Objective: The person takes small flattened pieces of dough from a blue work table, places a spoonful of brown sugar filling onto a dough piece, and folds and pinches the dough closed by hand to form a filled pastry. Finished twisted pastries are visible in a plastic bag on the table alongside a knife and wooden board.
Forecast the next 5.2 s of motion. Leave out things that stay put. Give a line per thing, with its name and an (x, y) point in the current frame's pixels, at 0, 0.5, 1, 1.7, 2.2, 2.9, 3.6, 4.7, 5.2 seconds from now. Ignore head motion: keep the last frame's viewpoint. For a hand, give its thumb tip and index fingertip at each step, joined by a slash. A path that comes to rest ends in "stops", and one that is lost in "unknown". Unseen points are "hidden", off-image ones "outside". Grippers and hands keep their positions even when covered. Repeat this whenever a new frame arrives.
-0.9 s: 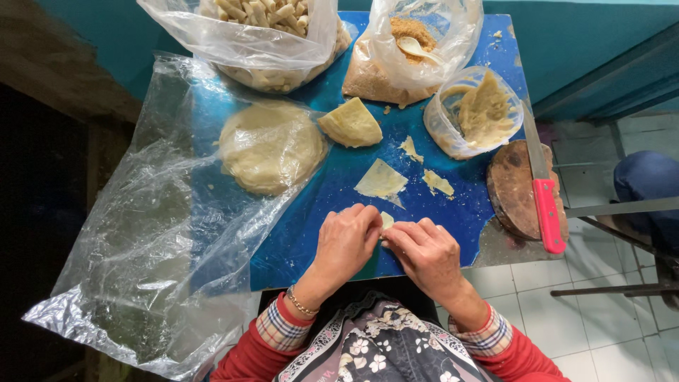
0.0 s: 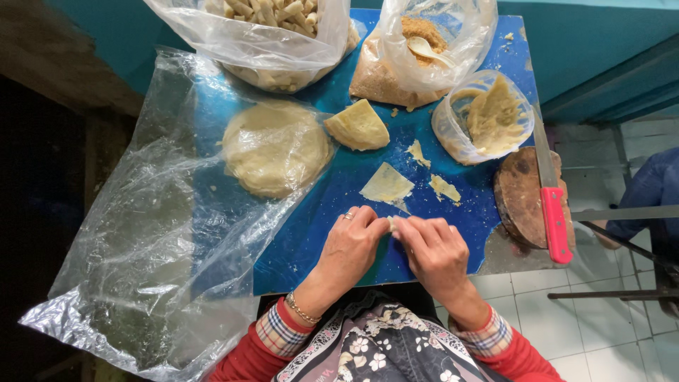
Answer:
small rolled dough wrapper: (392, 224) (388, 195) hidden hidden hidden hidden hidden hidden hidden
white plastic spoon: (425, 50) (425, 50) (428, 49) (431, 47) (416, 148) (398, 188) (434, 57) stops
left hand: (381, 231)/(384, 228) (360, 219)/(367, 200) (372, 223)/(367, 197) (373, 224)/(369, 203) (371, 218)/(370, 189) (369, 211)/(371, 192) (362, 205)/(360, 196) (383, 194)/(383, 188) (376, 191)/(378, 190)
right hand: (399, 234)/(397, 219) (390, 202)/(388, 184) unknown

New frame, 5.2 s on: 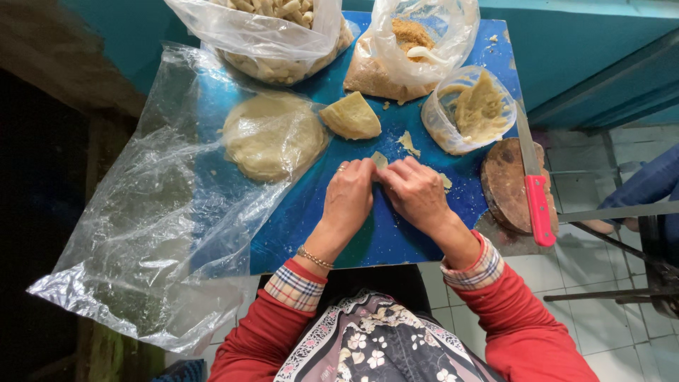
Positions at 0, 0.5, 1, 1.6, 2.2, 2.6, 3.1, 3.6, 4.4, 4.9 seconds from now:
thin dough wrapper: (379, 166) (372, 199) (374, 197) (374, 195) (373, 189) (369, 157) hidden hidden hidden hidden
small stack of yellow dough wedges: hidden hidden hidden hidden hidden hidden hidden (366, 98) (364, 190) (328, 183)
thin dough wrapper: hidden hidden hidden hidden hidden hidden hidden hidden (381, 188) (363, 184)
left hand: (369, 177)/(370, 176) (368, 206)/(366, 206) (372, 215)/(370, 211) (370, 206)/(375, 198) (364, 199)/(370, 186) (348, 190)/(354, 174) (351, 192)/(355, 179) (348, 187)/(355, 172) (355, 192)/(367, 188) (324, 193)/(329, 185)
right hand: (382, 182)/(381, 174) (378, 209)/(382, 202) (381, 208)/(382, 202) (383, 199)/(382, 192) (382, 204)/(377, 184) (378, 163)/(371, 140) (345, 43)/(351, 33) (372, 94)/(371, 95) (389, 183)/(384, 180) (376, 206)/(364, 191)

